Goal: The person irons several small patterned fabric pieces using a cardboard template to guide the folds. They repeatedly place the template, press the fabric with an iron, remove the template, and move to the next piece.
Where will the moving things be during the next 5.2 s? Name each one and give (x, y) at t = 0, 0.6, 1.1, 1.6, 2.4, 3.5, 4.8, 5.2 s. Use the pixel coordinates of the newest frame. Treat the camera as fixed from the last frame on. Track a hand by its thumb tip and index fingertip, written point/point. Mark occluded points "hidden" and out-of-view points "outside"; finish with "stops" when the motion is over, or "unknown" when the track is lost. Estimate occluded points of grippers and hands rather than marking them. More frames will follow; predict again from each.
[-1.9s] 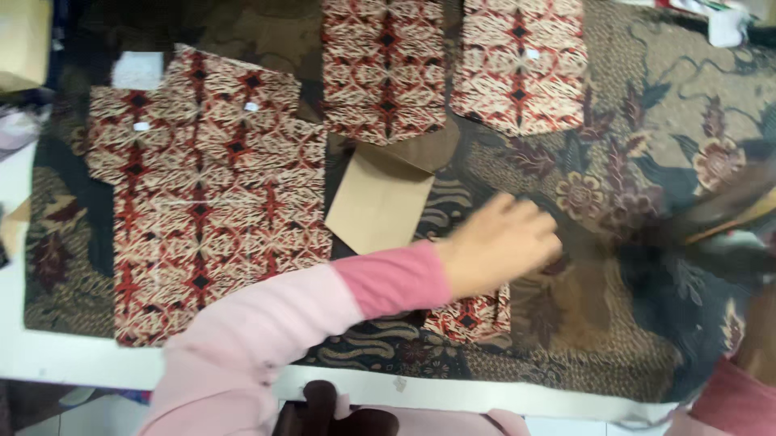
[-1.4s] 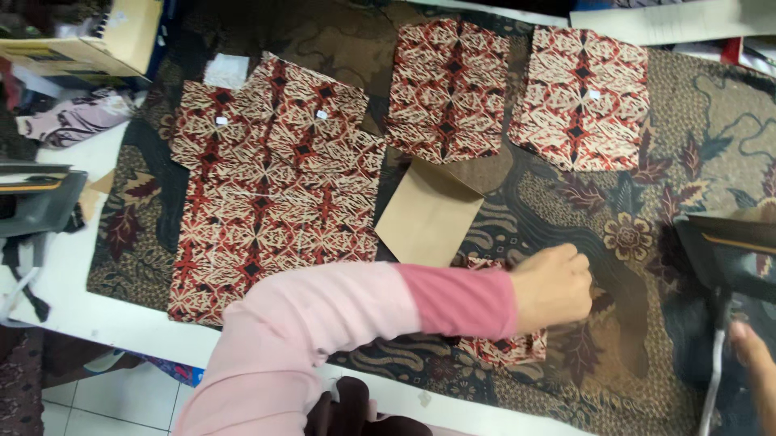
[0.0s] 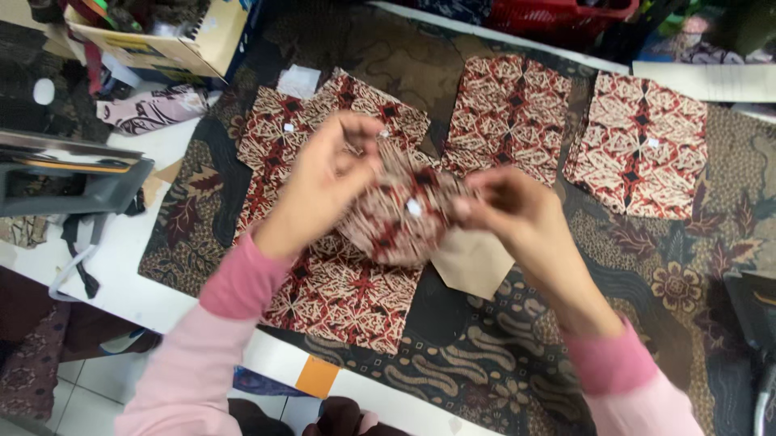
brown cardboard pocket template: (473, 257) (473, 257) (473, 257) (473, 257) (473, 257) (472, 242) (537, 300) (647, 374)
small folded red patterned pocket: (400, 212) (378, 132) (383, 138) (384, 140) (378, 157) stops
red patterned fabric pocket piece: hidden hidden hidden hidden hidden (742, 210) (570, 336) (556, 340)
left hand: (378, 169)/(378, 136) (363, 84)/(354, 73) (374, 101)/(383, 86) (404, 142)/(422, 107) (479, 295)/(498, 256) (486, 306)/(495, 284) (535, 369)/(559, 341) outside
right hand: (467, 213)/(472, 189) (420, 106)/(432, 91) (410, 145)/(441, 109) (415, 139)/(434, 116) (626, 202)/(628, 188) outside (566, 377)/(574, 354) (678, 366)/(697, 364)

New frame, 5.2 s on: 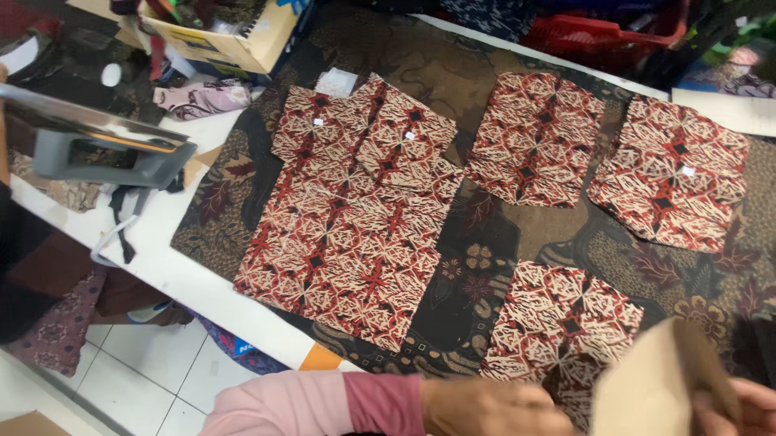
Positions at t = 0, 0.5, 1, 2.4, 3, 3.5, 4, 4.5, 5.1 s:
brown cardboard pocket template: (661, 388) (601, 346) (606, 332) (618, 318) (631, 324) (631, 324) (630, 323) (637, 322) (636, 323)
left hand: outside (522, 349)/(540, 300) (512, 383)/(533, 314) (508, 393)/(529, 307) stops
right hand: (695, 383)/(716, 383) (594, 347)/(595, 332) (579, 385)/(606, 344) (585, 402)/(624, 343) (584, 404)/(630, 341) (585, 398)/(628, 338) (587, 400)/(628, 340) (590, 409)/(638, 342) (587, 419)/(631, 348)

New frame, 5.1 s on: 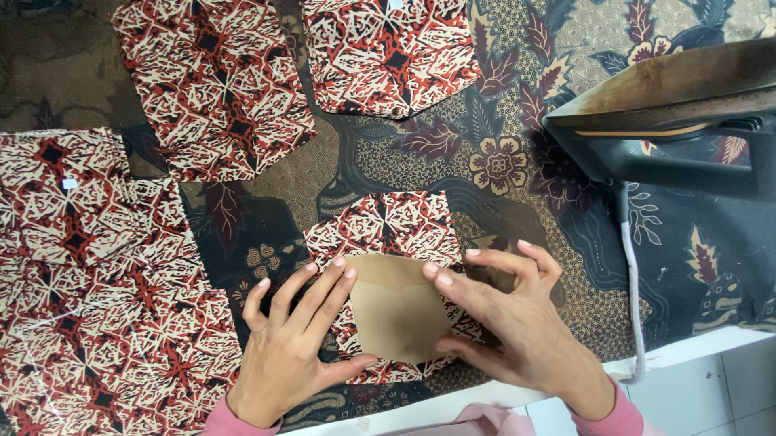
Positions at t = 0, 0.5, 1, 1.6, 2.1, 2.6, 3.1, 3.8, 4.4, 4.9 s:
left hand: (374, 362)/(347, 274) (376, 362)/(349, 275) (376, 363)/(348, 275) (378, 368)/(351, 279) (379, 371)/(351, 280) (379, 370)/(353, 285) stops
right hand: (442, 353)/(439, 277) (447, 324)/(449, 248) (446, 322)/(445, 248) (449, 325)/(442, 260) (447, 324)/(440, 266) (447, 321)/(442, 269) (448, 322)/(442, 267) (448, 322)/(442, 276) (449, 321)/(448, 263) (447, 318)/(444, 258)

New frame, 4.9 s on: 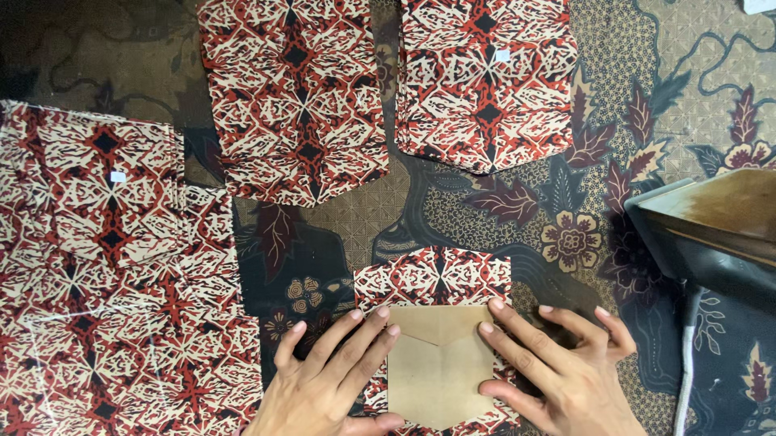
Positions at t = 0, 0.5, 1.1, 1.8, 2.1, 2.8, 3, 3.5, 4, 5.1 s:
right hand: (482, 388)/(489, 325) (484, 388)/(489, 324) (482, 385)/(485, 324) (483, 383)/(485, 322) (480, 382)/(482, 321) (478, 389)/(484, 321) (477, 392)/(496, 314) (479, 391)/(481, 328) (479, 393)/(470, 339) (480, 393)/(471, 336)

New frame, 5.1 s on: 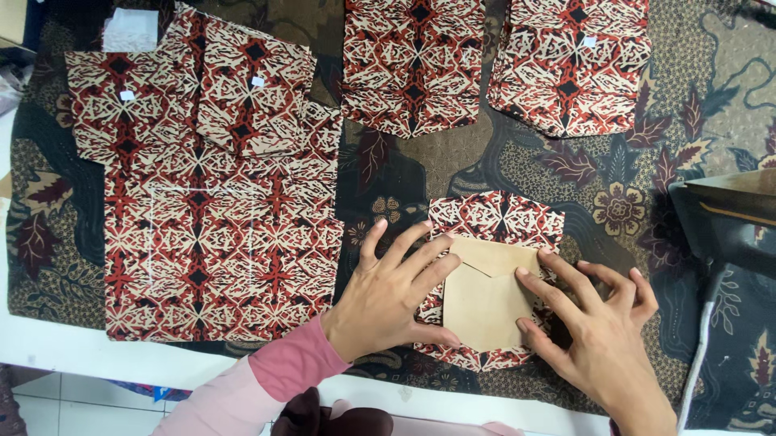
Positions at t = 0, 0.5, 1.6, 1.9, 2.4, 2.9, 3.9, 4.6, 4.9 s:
grey clothes iron: (730, 224) (730, 224) (730, 224) (730, 224) (730, 224) (636, 241) outside stops
left hand: (459, 346)/(454, 258) (454, 328)/(451, 269) (465, 290)/(497, 241) (473, 281)/(499, 234) (439, 315)/(502, 240) (443, 316)/(501, 238) (440, 312)/(498, 234) (477, 214)/(494, 189) (491, 193)/(494, 173)
right hand: (522, 328)/(522, 274) (522, 328)/(523, 274) (538, 286)/(539, 264) (541, 234)/(549, 186) (730, 284)/outside (631, 250)/(677, 207) outside (513, 257)/(524, 208) (508, 255)/(522, 208)

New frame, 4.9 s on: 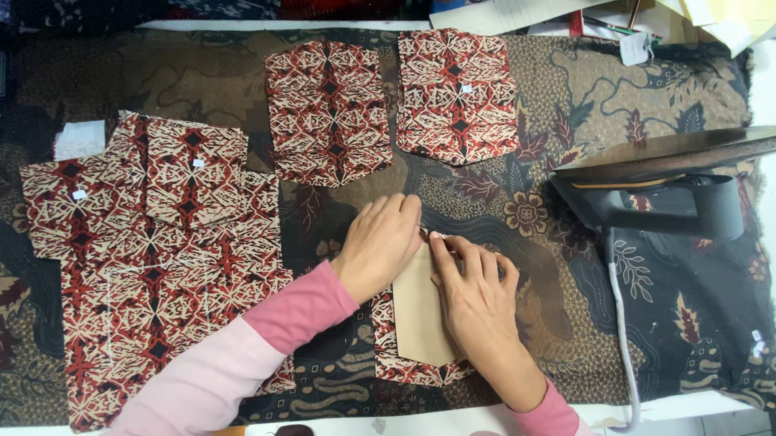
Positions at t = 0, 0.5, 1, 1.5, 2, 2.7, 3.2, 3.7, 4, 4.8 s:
grey clothes iron: (657, 190) (657, 190) (657, 190) (503, 239) (444, 237) (653, 182) (653, 182) (653, 182) (653, 182) (514, 282)
brown cardboard pocket template: (428, 305) (431, 308) (439, 303) (437, 305) (434, 309) (436, 310) (435, 315) (427, 322) (429, 327) (441, 324)
left hand: (413, 229)/(411, 212) (420, 260)/(424, 237) (420, 284)/(423, 239) (421, 285)/(419, 244) (417, 324)/(408, 287) (420, 324)/(407, 286) (415, 319)/(410, 274) (394, 282)/(395, 274) (411, 315)/(420, 286) (418, 333)/(420, 290)
right hand: (439, 278)/(437, 234) (441, 275)/(440, 240) (633, 233)/(709, 231) (484, 245)/(513, 218) (418, 262)/(451, 233) (634, 232)/(644, 232) (435, 262)/(431, 247) (434, 291)/(430, 275) (434, 309)/(436, 282) (479, 297)/(514, 272)

